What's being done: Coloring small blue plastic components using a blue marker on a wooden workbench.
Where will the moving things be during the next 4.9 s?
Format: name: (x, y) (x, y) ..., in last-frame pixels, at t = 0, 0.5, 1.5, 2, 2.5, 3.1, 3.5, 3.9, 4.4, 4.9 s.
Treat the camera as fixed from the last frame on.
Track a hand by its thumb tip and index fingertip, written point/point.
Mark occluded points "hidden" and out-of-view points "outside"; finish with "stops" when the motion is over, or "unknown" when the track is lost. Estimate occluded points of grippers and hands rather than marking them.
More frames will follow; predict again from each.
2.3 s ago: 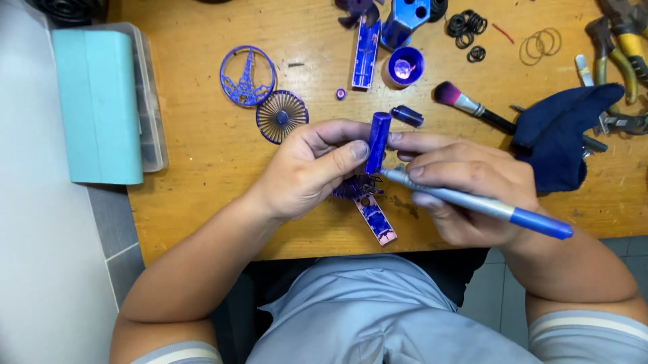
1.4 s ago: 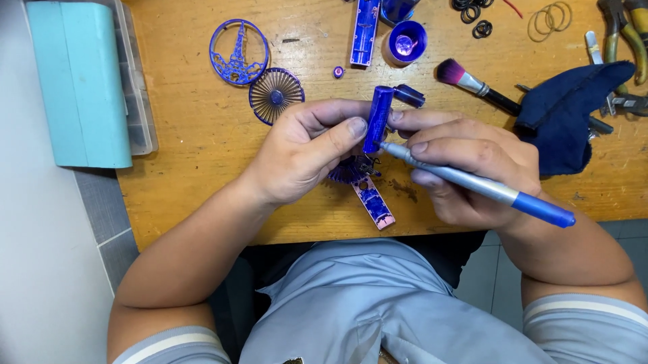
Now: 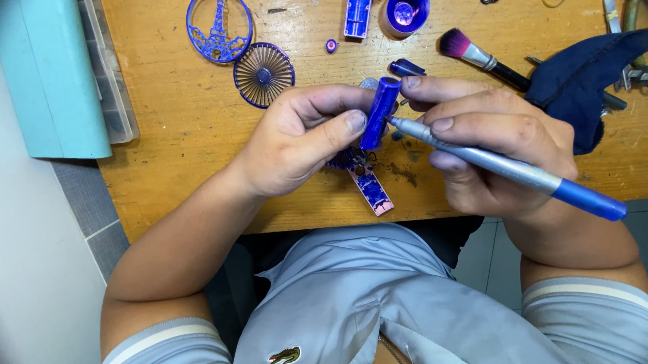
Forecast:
silver and blue marker: (506, 167) (514, 167) (520, 161) (523, 160) (527, 161) (513, 167) (516, 167) (509, 177) (504, 179) (500, 182)
left hand: (360, 121)/(385, 101) (361, 125)/(384, 104) (364, 129)/(387, 110) stops
right hand: (443, 155)/(440, 129) (445, 154)/(448, 130) (454, 146)/(462, 118) (456, 144)/(464, 114) (459, 145)/(462, 118) (444, 157)/(440, 129) (447, 153)/(448, 129) (442, 162)/(442, 141) (433, 165)/(433, 143) (430, 168)/(430, 145)

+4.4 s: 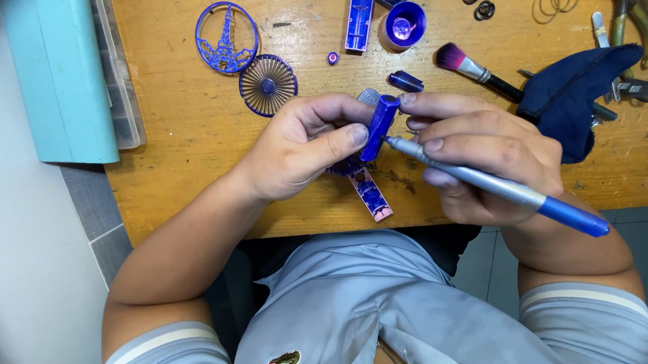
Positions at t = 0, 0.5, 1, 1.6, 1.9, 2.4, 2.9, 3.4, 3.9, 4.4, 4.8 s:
blue cylindrical battery: (379, 128) (380, 127) (380, 128) (380, 129) (379, 135) (380, 139) (379, 139) (378, 142) (377, 136) (383, 130) (383, 121)
silver and blue marker: (496, 184) (492, 187) (494, 186) (500, 185) (499, 186) (512, 178) (504, 185) (517, 165) (478, 126) (451, 120) (443, 117)
left hand: (363, 135)/(381, 121) (362, 135)/(383, 122) (364, 135)/(382, 123) (362, 136)/(383, 125) (361, 141)/(380, 124) (359, 144)/(381, 133) (362, 147)/(381, 131) (359, 147)/(384, 134) (359, 142)/(384, 131) (360, 139)/(388, 112) (387, 171)/(379, 64)
right hand: (429, 171)/(429, 150) (426, 174)/(426, 152) (430, 170)/(430, 149) (430, 174)/(431, 154) (432, 174)/(433, 153) (449, 165)/(454, 139) (439, 166)/(444, 146) (458, 156)/(460, 131) (414, 173)/(444, 125) (381, 168)/(425, 118) (380, 151)/(421, 115)

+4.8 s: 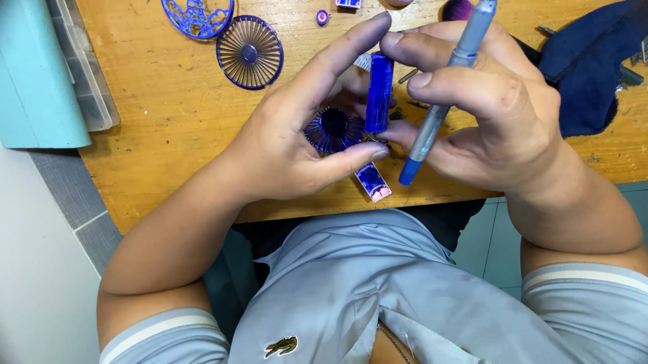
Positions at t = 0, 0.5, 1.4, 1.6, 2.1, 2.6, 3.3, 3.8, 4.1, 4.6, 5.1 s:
blue cylindrical battery: (380, 93) (380, 88) (388, 105) (388, 103) (376, 86) (375, 86) (375, 80) stops
silver and blue marker: (451, 86) (453, 85) (475, 96) (480, 93) (523, 146) (514, 152) (510, 160) (508, 148) (511, 150) (501, 156) (505, 155)
left hand: (384, 151)/(374, 22) (371, 141)/(378, 25) (374, 139)/(379, 42) (375, 145)/(377, 47) (363, 128)/(366, 24) (365, 124)/(365, 25) (357, 120)/(363, 24) (351, 115)/(362, 16) (350, 116)/(363, 19) (352, 116)/(362, 22) (361, 114)/(364, 24)
right hand: (376, 129)/(424, 85) (381, 134)/(416, 106) (396, 159)/(440, 110) (401, 152)/(450, 106) (475, 150)/(481, 104) (463, 162)/(456, 120) (431, 160)/(432, 126) (430, 151)/(425, 121) (433, 152)/(430, 119) (423, 155)/(421, 126) (425, 155)/(422, 126)

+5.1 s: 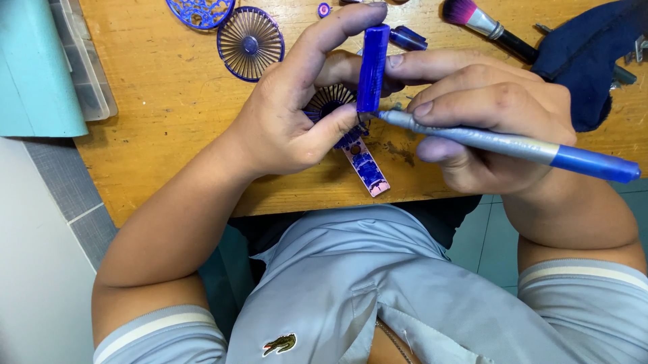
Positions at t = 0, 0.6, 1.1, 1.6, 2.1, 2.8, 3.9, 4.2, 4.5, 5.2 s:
blue cylindrical battery: (373, 70) (374, 74) (376, 78) (379, 86) (381, 92) (382, 92) (384, 94) (380, 91) (382, 96) (404, 107)
silver and blue marker: (506, 144) (517, 147) (518, 155) (522, 148) (528, 145) (523, 158) (525, 151) (520, 162) (536, 80) (495, 58)
left hand: (363, 104)/(368, 14) (372, 111)/(374, 19) (371, 107)/(376, 25) (375, 116)/(381, 28) (377, 119)/(381, 35) (377, 125)/(381, 37) (379, 133)/(385, 37) (376, 128)/(378, 32) (371, 135)/(386, 40) (386, 175)/(408, 54)
right hand: (427, 144)/(424, 115) (432, 148)/(429, 113) (436, 156)/(432, 119) (450, 152)/(452, 114) (468, 159)/(460, 117) (461, 162)/(456, 132) (469, 157)/(466, 120) (454, 172)/(448, 136) (503, 76)/(516, 47) (430, 94)/(467, 36)

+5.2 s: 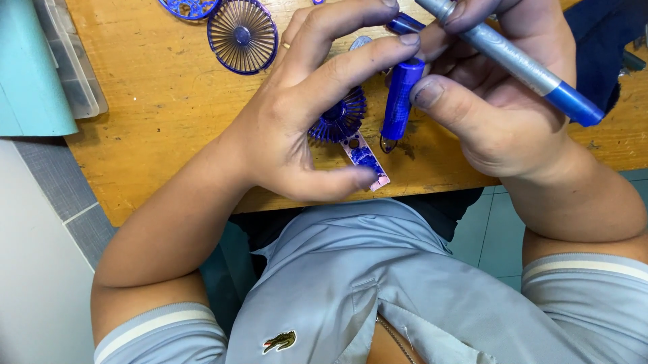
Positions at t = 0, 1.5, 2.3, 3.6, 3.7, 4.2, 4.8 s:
blue cylindrical battery: (401, 100) (371, 77) (368, 69) (372, 68) stops
silver and blue marker: (496, 45) (505, 143) (504, 149) (520, 128) (517, 136) (523, 136) (536, 138)
left hand: (383, 171)/(404, 43) (369, 109)/(360, 21) (366, 101)/(356, 18) (378, 105)/(359, 10) (372, 102)/(357, 7) (373, 102)/(362, 3) (380, 96)/outside
right hand: (428, 86)/(466, 23) (441, 139)/(446, 112) (416, 139)/(421, 115) (436, 125)/(439, 97) (425, 131)/(426, 109) (423, 129)/(425, 106) (438, 130)/(442, 101)

